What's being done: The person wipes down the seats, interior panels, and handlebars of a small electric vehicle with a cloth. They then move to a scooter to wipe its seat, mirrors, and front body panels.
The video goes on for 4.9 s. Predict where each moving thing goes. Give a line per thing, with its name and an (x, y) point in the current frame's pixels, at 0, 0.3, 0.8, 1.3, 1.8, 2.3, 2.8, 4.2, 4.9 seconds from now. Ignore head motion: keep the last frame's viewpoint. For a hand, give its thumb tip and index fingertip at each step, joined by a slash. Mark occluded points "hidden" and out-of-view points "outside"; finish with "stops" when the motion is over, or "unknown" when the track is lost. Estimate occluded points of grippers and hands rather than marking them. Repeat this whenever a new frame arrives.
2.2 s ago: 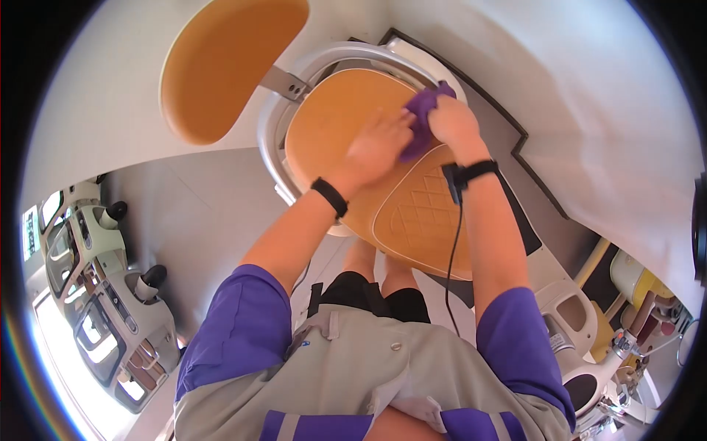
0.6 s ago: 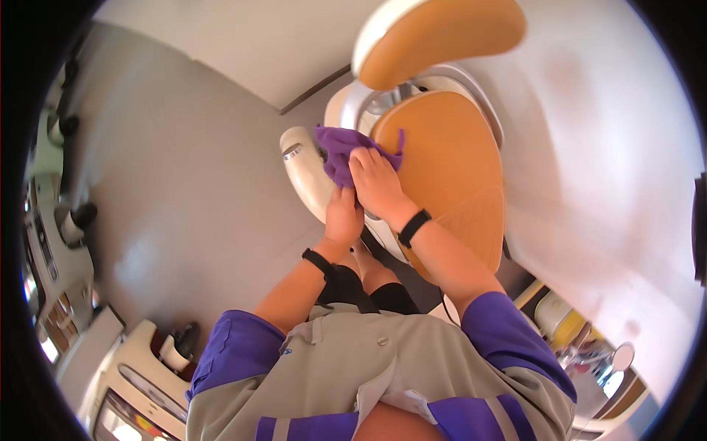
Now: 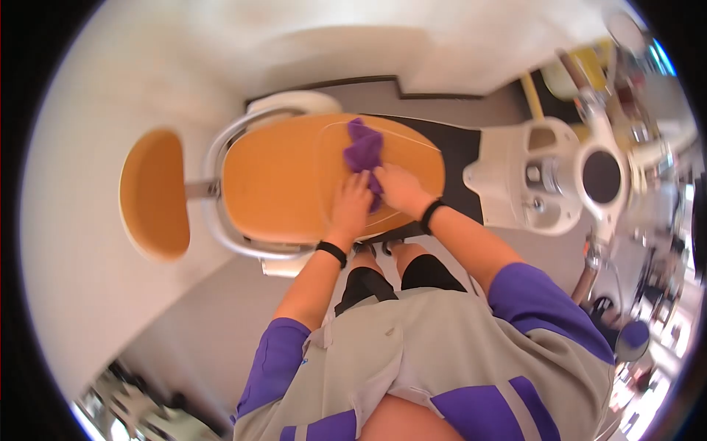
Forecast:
purple cloth: (365, 154) (434, 152) (618, 185) (610, 150) (616, 177) (616, 245) (592, 270) (597, 278) (617, 310)
left hand: (367, 201)/(367, 194) (429, 154)/(423, 148) (587, 218)/(601, 199) (580, 191)/(595, 171) (586, 215)/(601, 200) (583, 270)/(593, 264) (580, 295)/(593, 281) (588, 292)/(593, 283) (603, 319)/(611, 314)
right hand: (380, 185)/(379, 176) (461, 154)/(456, 148) (601, 215)/(609, 200) (599, 183)/(604, 166) (606, 212)/(612, 201) (597, 283)/(608, 271) (580, 294)/(594, 276) (599, 278)/(603, 270) (620, 313)/(626, 311)

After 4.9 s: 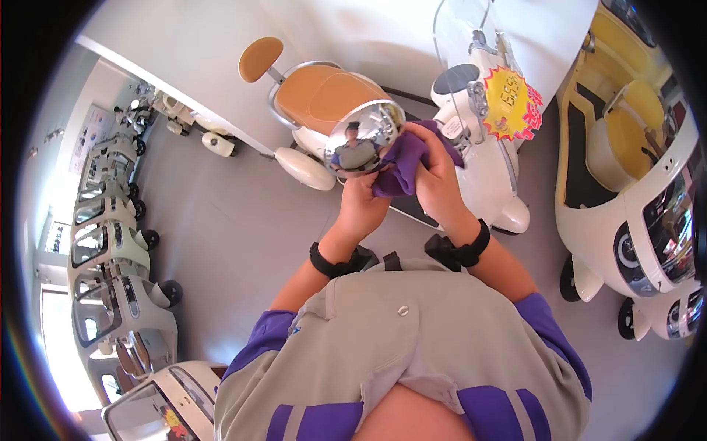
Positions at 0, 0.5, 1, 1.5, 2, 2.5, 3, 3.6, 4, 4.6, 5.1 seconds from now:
purple cloth: (409, 160) (395, 177) (307, 170) (339, 115) (359, 113) (492, 193) (512, 171) (515, 154) (508, 142) (514, 123) (511, 108)
left hand: (394, 186)/(397, 162) (375, 188)/(376, 174) (294, 173)/(285, 164) (323, 113)/(311, 97) (339, 100)/(329, 98) (469, 222)/(480, 214) (484, 181)/(484, 176) (508, 179)/(516, 164) (503, 174)/(509, 153) (513, 161)/(518, 137) (516, 140)/(515, 117)
right hand: (408, 157)/(399, 130) (409, 178)/(404, 151) (338, 167)/(320, 150) (340, 102)/(343, 71) (373, 104)/(390, 87) (492, 194)/(495, 185) (523, 174)/(534, 169) (511, 166)/(516, 157) (507, 154)/(512, 141) (516, 131)/(514, 121) (511, 116)/(511, 105)

